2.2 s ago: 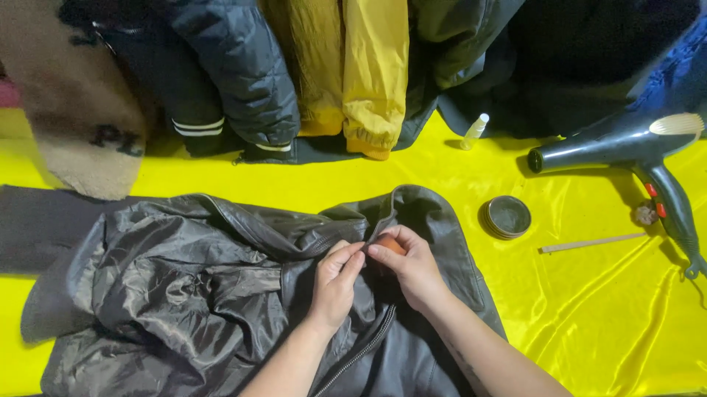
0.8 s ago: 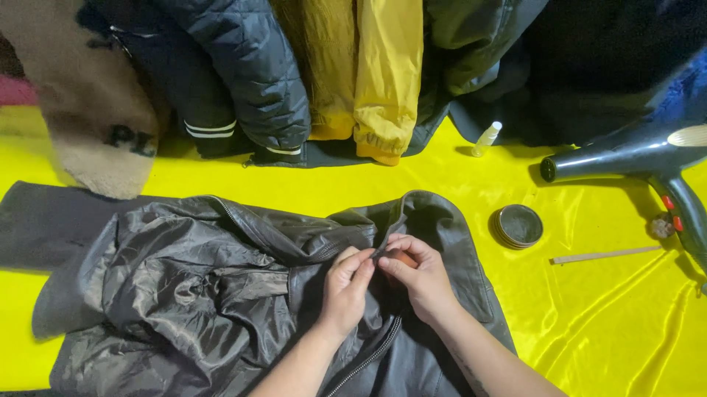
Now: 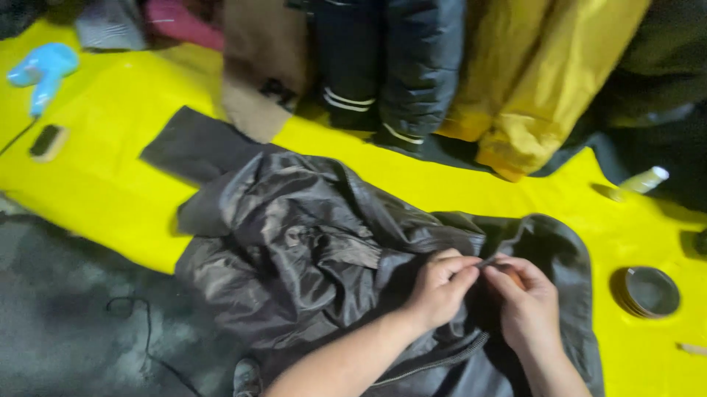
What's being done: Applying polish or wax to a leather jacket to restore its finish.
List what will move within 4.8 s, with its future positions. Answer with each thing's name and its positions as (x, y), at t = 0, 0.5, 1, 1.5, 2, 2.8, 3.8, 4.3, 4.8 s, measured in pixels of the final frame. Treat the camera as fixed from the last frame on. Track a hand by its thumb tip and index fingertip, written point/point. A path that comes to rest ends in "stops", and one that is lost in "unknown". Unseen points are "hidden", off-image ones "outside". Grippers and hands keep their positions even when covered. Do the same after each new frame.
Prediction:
orange polishing sponge: (511, 277) (512, 275) (512, 275) (512, 273) (512, 273) (507, 272) (533, 271) (518, 271) (531, 257)
right hand: (489, 271)/(495, 265) (493, 271)/(502, 265) (493, 270)/(501, 261) (494, 269)/(500, 258) (494, 267)/(500, 259) (484, 266)/(488, 259) (512, 258)/(524, 257) (515, 263)/(520, 263) (522, 261)/(535, 243)

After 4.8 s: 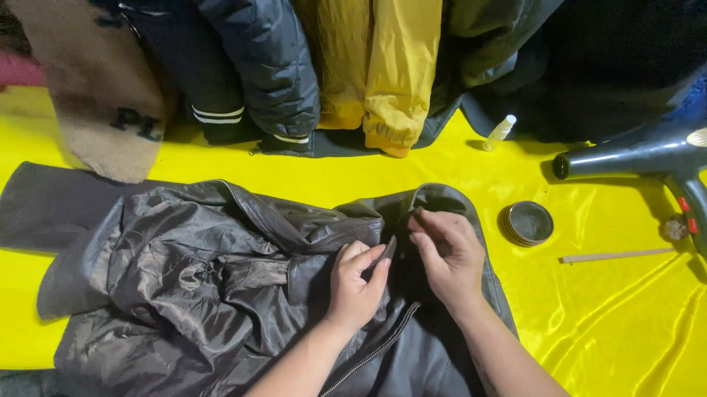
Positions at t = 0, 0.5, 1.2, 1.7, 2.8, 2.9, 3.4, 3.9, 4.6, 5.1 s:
dark brown leather jacket: (288, 287) (288, 286) (289, 287) (290, 285) (287, 286) (288, 286) (288, 286) (282, 295) (278, 309) (279, 304)
orange polishing sponge: (422, 225) (412, 233) (424, 224) (408, 269) (413, 236) (401, 245) (401, 249) (490, 248) (466, 184) (446, 189)
left hand: (385, 258)/(389, 251) (387, 261)/(392, 256) (383, 256)/(390, 249) (380, 255)/(388, 247) (383, 256)/(389, 248) (380, 257)/(388, 250) (381, 257)/(388, 249) (308, 303)/(301, 278) (257, 285)/(261, 251) (258, 317)/(272, 300)
right hand: (416, 231)/(422, 211) (407, 239)/(411, 219) (421, 233)/(429, 210) (389, 270)/(387, 265) (406, 244)/(413, 221) (395, 251)/(397, 232) (394, 251)/(395, 236) (481, 264)/(491, 236) (442, 193)/(454, 177) (431, 188)/(439, 185)

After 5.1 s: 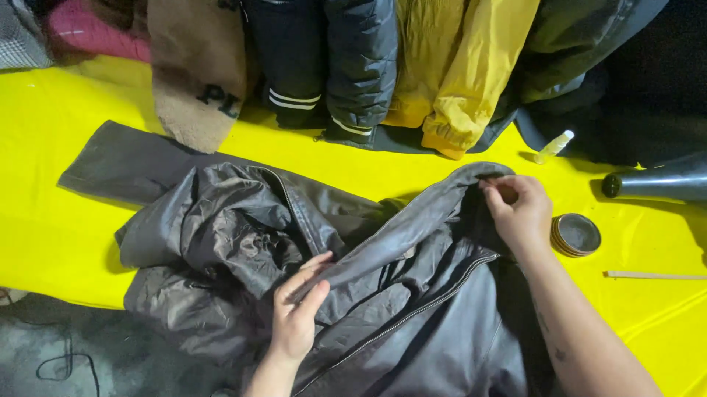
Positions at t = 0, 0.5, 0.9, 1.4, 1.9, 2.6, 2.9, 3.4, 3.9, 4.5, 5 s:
orange polishing sponge: (500, 191) (515, 198) (376, 260) (411, 232) (413, 240) (426, 225) (412, 241) (412, 260) (393, 274) (413, 264) (410, 270)
left hand: (325, 281)/(336, 269) (326, 268)/(334, 261) (364, 273)/(371, 258) (384, 272)/(387, 257) (380, 272)/(385, 258) (381, 274)/(386, 259) (380, 275)/(385, 259) (381, 272)/(387, 258) (379, 275)/(386, 260) (388, 310)/(363, 264) (356, 281)/(358, 282)
right hand: (486, 187)/(493, 187) (507, 197)/(521, 186) (379, 266)/(373, 255) (413, 239)/(412, 217) (412, 245)/(413, 221) (424, 230)/(424, 213) (418, 247)/(410, 237) (414, 260)/(414, 264) (396, 275)/(400, 271) (413, 274)/(417, 264) (409, 277)/(417, 267)

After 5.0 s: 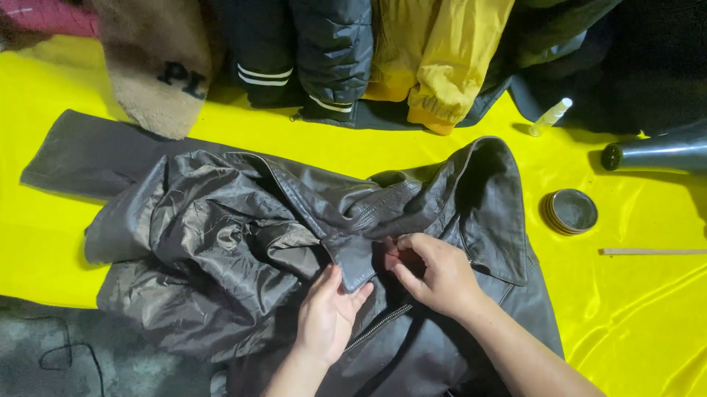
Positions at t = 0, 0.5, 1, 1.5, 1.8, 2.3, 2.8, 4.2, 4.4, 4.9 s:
orange polishing sponge: (394, 257) (359, 281) (367, 293) hidden hidden hidden (356, 286) (361, 283) (358, 294) (358, 292)
left hand: (339, 269)/(341, 271) (340, 269)/(350, 264) (337, 266)/(353, 257) (341, 266)/(354, 265) (339, 265)/(352, 264) (341, 269)/(350, 265) (341, 269)/(352, 258) (341, 266)/(354, 257) (340, 265)/(348, 263) (341, 266)/(351, 263)
right hand: (394, 264)/(402, 253) (358, 287)/(351, 279) (364, 304)/(355, 297) (357, 296)/(347, 282) (360, 301)/(350, 291) (359, 288)/(349, 273) (360, 293)/(351, 273) (367, 289)/(356, 273) (361, 300)/(352, 288) (359, 296)/(354, 283)

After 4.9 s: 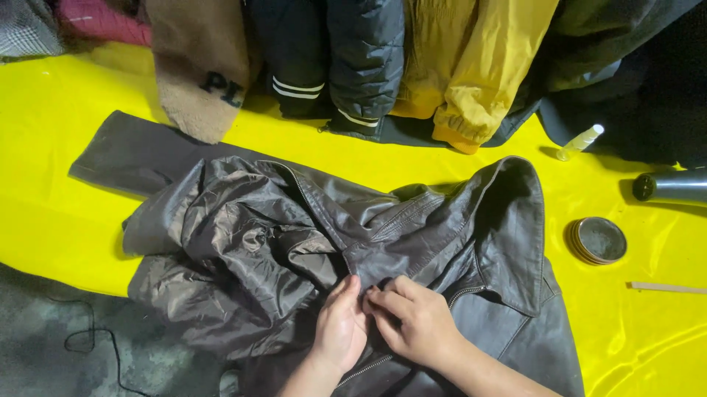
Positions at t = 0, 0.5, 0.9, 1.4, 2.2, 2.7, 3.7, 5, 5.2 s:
orange polishing sponge: (373, 305) (373, 303) (379, 296) (379, 302) (374, 303) (379, 296) hidden (381, 290) (374, 304)
left hand: (357, 277)/(368, 275) (362, 276)/(370, 279) (362, 275)/(377, 267) (363, 277)/(376, 270) (364, 277)/(373, 276) (359, 277)/(372, 272) (349, 271)/(370, 259) (359, 273)/(361, 275) (359, 270)/(356, 284)
right hand: (374, 309)/(370, 295) (375, 309)/(369, 292) (383, 301)/(376, 286) (385, 306)/(374, 304) (375, 306)/(370, 295) (379, 300)/(372, 288) (366, 293)/(362, 283) (380, 296)/(376, 293) (373, 308)/(369, 301)

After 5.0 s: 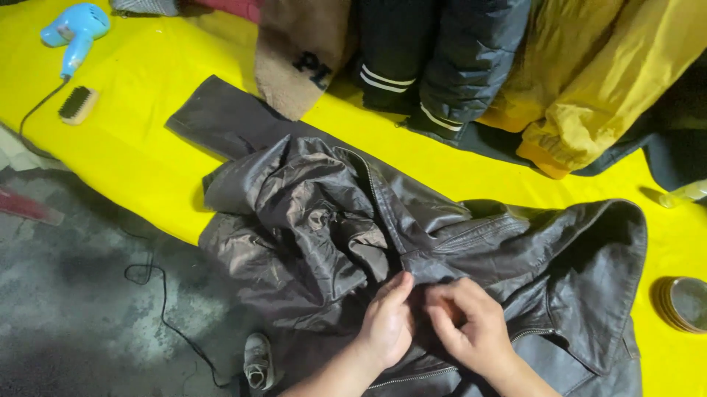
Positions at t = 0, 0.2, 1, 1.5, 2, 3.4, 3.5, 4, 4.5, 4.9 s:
dark brown leather jacket: (394, 269) (394, 268) (388, 266) (390, 262) (393, 263) (379, 256) (379, 256) (385, 262) (390, 267) (393, 269)
orange polishing sponge: (435, 300) (424, 311) (436, 319) (502, 333) (576, 332) (455, 260) (491, 247) (445, 268) (444, 276) hidden
left hand: (411, 276)/(412, 279) (411, 273)/(406, 286) (404, 274)/(406, 279) (375, 272)/(379, 242) (420, 275)/(433, 260) (391, 275)/(371, 301) (391, 275)/(372, 301) (398, 273)/(412, 286) (398, 273)/(404, 297) (401, 274)/(406, 296)
right hand: (433, 305)/(429, 301) (423, 315)/(419, 307) (433, 319)/(424, 322) (487, 342)/(489, 314) (570, 348)/(591, 328) (462, 260)/(459, 250) (496, 250)/(490, 239) (443, 261)/(445, 259) (446, 273)/(441, 256) (418, 282)/(419, 265)

